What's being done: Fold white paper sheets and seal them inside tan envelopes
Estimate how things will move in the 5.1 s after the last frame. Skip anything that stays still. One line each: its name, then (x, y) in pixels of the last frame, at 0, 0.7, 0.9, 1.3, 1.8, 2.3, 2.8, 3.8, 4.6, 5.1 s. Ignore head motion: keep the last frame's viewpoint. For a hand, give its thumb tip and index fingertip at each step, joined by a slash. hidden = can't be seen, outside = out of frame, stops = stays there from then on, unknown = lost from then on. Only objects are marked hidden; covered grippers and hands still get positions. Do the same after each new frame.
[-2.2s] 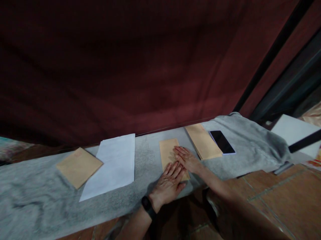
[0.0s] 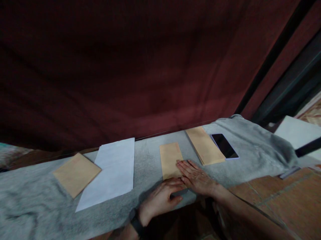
left hand: (181, 199)/(189, 190) (179, 163)/(178, 153) (181, 160)/(179, 150) (180, 160)/(178, 150) (175, 162)/(172, 151) (170, 165)/(165, 154) (179, 170)/(177, 157) (191, 206)/(193, 182) (184, 197)/(190, 196) (176, 171)/(176, 162)
right hand: (183, 179)/(177, 165) (182, 199)/(173, 182) (180, 205)/(173, 184) (182, 204)/(173, 185) (185, 207)/(173, 190) (186, 203)/(174, 192) (182, 161)/(176, 159) (181, 165)/(175, 154) (184, 183)/(177, 170) (184, 195)/(177, 178)

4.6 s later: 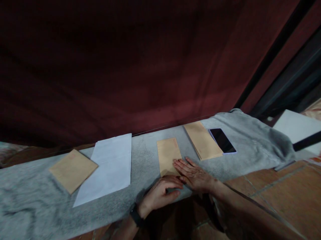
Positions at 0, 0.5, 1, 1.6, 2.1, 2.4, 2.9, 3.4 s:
left hand: (180, 192)/(186, 190) (173, 166)/(173, 157) (177, 163)/(172, 151) (175, 158)/(172, 149) (180, 156)/(177, 147) (178, 158)/(175, 147) (175, 161)/(171, 150) (170, 165)/(165, 153)
right hand: (181, 178)/(174, 165) (181, 189)/(174, 173) (177, 189)/(174, 173) (178, 183)/(178, 168) (177, 184)/(178, 169) (178, 184)/(178, 169) (183, 179)/(178, 168) (187, 177)/(182, 164)

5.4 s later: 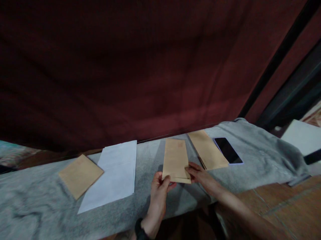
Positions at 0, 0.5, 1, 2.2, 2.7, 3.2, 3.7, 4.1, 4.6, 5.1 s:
tan envelope: (176, 159) (176, 165) (177, 163) (177, 166) stops
left hand: (171, 176)/(167, 175) (173, 182)/(173, 171) (189, 198)/(188, 178) (183, 169)/(184, 158) (185, 164)/(184, 154) (185, 169)/(184, 157) (188, 184)/(186, 169) (183, 187)/(182, 171) (174, 189)/(174, 171) (173, 189)/(173, 171)
right hand: (185, 167)/(181, 167) (185, 176)/(181, 171) (189, 174)/(184, 169) (192, 184)/(187, 176) (193, 184)/(190, 181) (192, 184)/(192, 182) (191, 184)/(191, 182) (193, 184)/(192, 182) (195, 183)/(193, 182) (187, 181)/(183, 175)

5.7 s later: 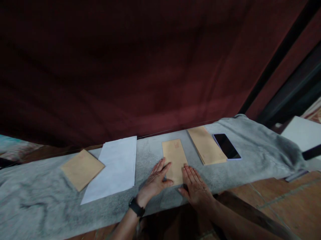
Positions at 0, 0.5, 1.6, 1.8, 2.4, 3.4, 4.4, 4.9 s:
left hand: (171, 183)/(170, 164) (172, 174)/(168, 158) (178, 177)/(176, 164) (174, 179)/(171, 163) (178, 163)/(178, 157) (175, 156)/(173, 148) (168, 165)/(165, 161) (171, 162)/(170, 158)
right hand: (180, 189)/(183, 169) (180, 186)/(183, 168) (188, 164)/(185, 159) (188, 166)/(188, 154) (179, 179)/(178, 167) (181, 180)/(179, 166) (189, 170)/(186, 163) (189, 162)/(186, 161)

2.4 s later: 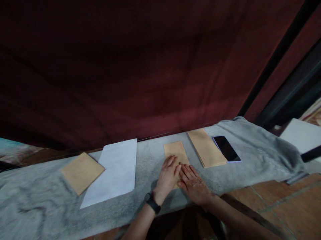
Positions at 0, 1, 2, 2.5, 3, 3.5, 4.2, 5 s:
tan envelope: (178, 163) (178, 164) (178, 165) (173, 158) (203, 142) (204, 146) stops
left hand: (178, 166)/(178, 160) (175, 159)/(173, 150) (169, 168)/(166, 163) (172, 165)/(170, 161) (180, 164)/(178, 161) (189, 167)/(187, 164) (205, 170)/(198, 159) (195, 169)/(192, 156)
right hand: (180, 182)/(178, 170) (181, 183)/(179, 169) (189, 173)/(187, 165) (189, 165)/(186, 164) (216, 147)/(212, 146) (220, 151)/(217, 151) (223, 155)/(222, 157) (218, 154)/(216, 152)

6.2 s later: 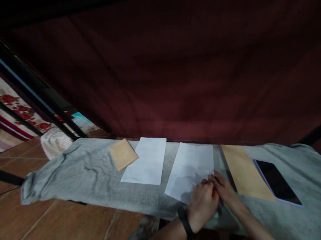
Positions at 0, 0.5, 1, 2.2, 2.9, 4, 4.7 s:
white paper sheet: (193, 171) (197, 176) (195, 175) stops
left hand: (213, 191)/(217, 190) (208, 192)/(200, 174) (196, 187)/(196, 172) (189, 183)/(186, 170) (195, 162)/(197, 154) (195, 180)/(195, 168) (192, 215)/(201, 194)
right hand: (210, 177)/(206, 173) (218, 180)/(214, 169) (200, 187)/(200, 173) (207, 193)/(208, 177) (200, 166)/(198, 158) (200, 182)/(200, 170) (216, 186)/(212, 174)

